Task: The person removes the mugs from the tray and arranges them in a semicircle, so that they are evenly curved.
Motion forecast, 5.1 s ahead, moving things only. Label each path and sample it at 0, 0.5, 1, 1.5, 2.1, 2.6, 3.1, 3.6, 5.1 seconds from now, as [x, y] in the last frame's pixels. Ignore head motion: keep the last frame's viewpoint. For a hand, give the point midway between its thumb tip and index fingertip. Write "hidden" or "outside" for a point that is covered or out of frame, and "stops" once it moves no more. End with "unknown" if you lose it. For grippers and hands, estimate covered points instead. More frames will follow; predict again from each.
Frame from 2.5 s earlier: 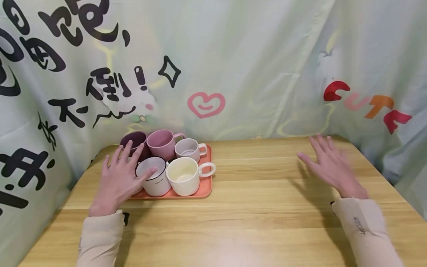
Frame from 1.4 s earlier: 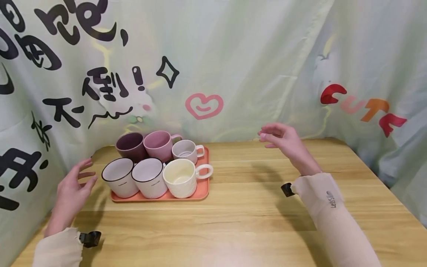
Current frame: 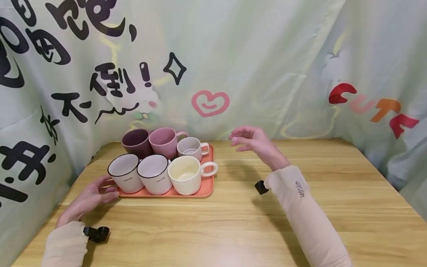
cream mug with ring handle: [186, 175] [186, 175] [186, 175] [186, 175] [186, 175] [187, 175] [190, 168] [201, 164] [225, 165]
right hand: [235, 136] [224, 145] [215, 153] [210, 160] [204, 168] [206, 166] [210, 162] [221, 159] [245, 160]

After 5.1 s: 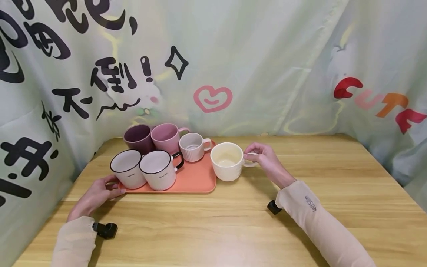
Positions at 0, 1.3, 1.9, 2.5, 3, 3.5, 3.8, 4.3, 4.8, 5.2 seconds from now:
cream mug with ring handle: [228, 162] [240, 162] stops
right hand: [248, 156] [259, 162] [261, 151] [249, 133] [233, 128] [214, 134] [206, 141] [195, 145] [188, 149] [184, 152]

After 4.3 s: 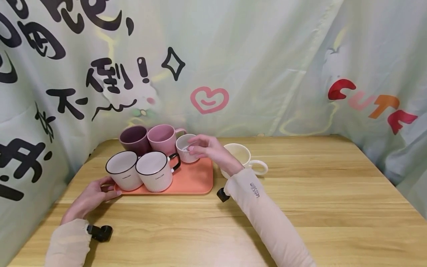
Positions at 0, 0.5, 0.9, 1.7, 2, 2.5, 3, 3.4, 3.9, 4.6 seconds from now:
white mug with black rim and handle: [155, 171] [155, 171] [155, 171] [156, 172] [158, 172] [162, 170] [164, 168] [169, 166] [177, 153] [190, 138]
right hand: [192, 146] [185, 150] [181, 153] [176, 158] [175, 162] [177, 159] [180, 158] [185, 156] [194, 146] [208, 132]

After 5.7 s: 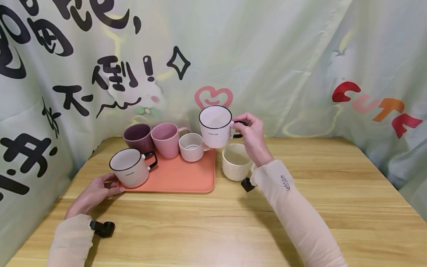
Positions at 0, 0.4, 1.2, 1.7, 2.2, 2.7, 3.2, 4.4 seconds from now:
white mug with black rim and handle: [216, 127] [222, 126] [234, 126] [241, 124] [247, 125] [249, 135] [248, 141] [246, 140]
right hand: [235, 122] [241, 123] [254, 123] [261, 122] [267, 124] [269, 134] [266, 143] [265, 162]

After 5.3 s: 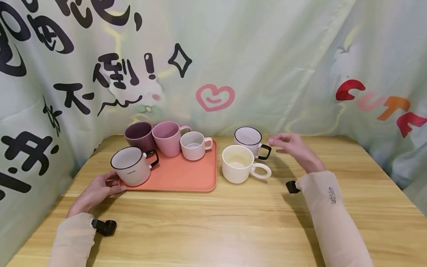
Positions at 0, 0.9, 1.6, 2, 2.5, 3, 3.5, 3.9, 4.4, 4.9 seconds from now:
right hand: [271, 144] [261, 119] [234, 118] [216, 122] [199, 131] [188, 136] [176, 144] [168, 150] [159, 147] [155, 148]

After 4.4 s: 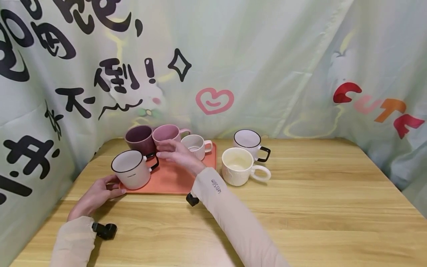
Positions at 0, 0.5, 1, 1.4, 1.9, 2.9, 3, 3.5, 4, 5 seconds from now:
white mug with black rim and handle: [131, 170] [131, 170] [135, 168] [137, 167] [138, 161] [155, 152] [158, 150] [174, 139] [187, 133] [219, 120]
right hand: [159, 150] [155, 150] [153, 156] [149, 162] [153, 153] [172, 145] [175, 144] [191, 134] [206, 127] [239, 116]

